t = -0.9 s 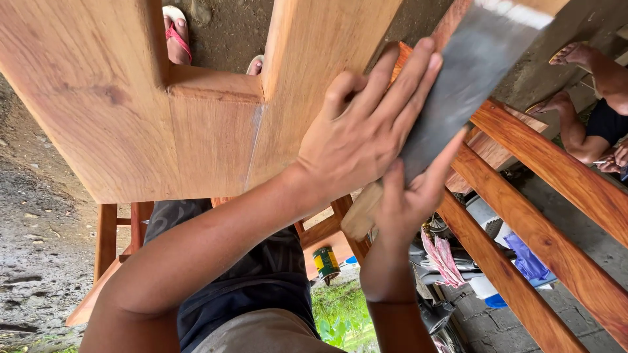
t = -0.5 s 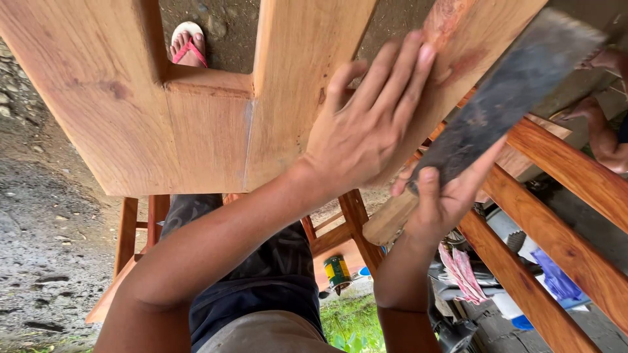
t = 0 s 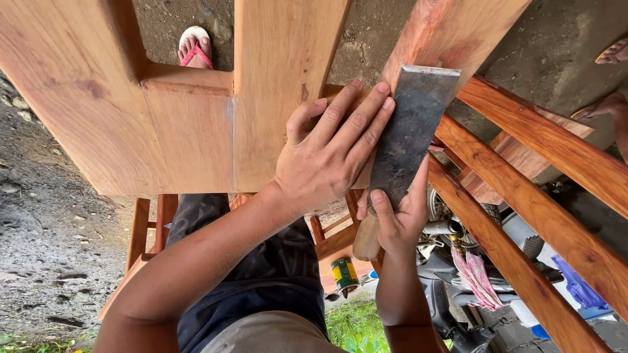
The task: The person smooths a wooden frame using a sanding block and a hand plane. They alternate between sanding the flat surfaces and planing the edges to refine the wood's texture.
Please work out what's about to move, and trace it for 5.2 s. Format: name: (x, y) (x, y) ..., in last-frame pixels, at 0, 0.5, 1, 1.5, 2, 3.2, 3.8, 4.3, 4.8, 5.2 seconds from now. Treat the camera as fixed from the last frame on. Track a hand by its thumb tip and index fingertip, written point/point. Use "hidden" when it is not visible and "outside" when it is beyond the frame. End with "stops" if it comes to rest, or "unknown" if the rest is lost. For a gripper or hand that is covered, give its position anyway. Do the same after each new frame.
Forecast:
wide steel scraper blade with wooden handle: (402, 152) (407, 143) (415, 126) (424, 114) (433, 117) (407, 137) (418, 120) (454, 135) (395, 149) (396, 140)
left hand: (367, 140)/(388, 100) (369, 126)/(392, 94) (379, 118)/(402, 72) (393, 116)/(410, 58) (410, 127)/(419, 66) (377, 130)/(397, 85) (379, 109)/(405, 65) (368, 141)/(383, 92) (366, 124)/(388, 86) (367, 120)/(387, 83)
right hand: (378, 190)/(425, 154) (382, 182)/(429, 149) (387, 171)/(440, 133) (394, 163)/(448, 124) (413, 155)/(468, 113) (380, 175)/(436, 140) (388, 163)/(446, 127) (405, 173)/(486, 146) (362, 187)/(423, 160) (358, 180)/(424, 159)

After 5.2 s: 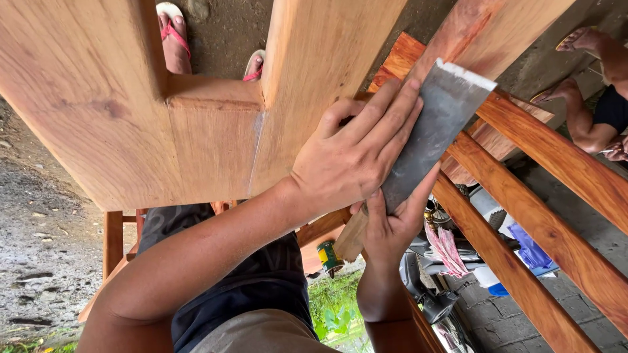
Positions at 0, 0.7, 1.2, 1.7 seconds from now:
wide steel scraper blade with wooden handle: (419, 152) (538, 147) (460, 172) (490, 119)
left hand: (398, 136)/(418, 100) (381, 141)/(412, 97) (434, 99)/(482, 42) (441, 98)/(482, 36)
right hand: (377, 186)/(438, 166) (480, 158)/(591, 170) (440, 192)/(483, 159) (449, 158)/(526, 117)

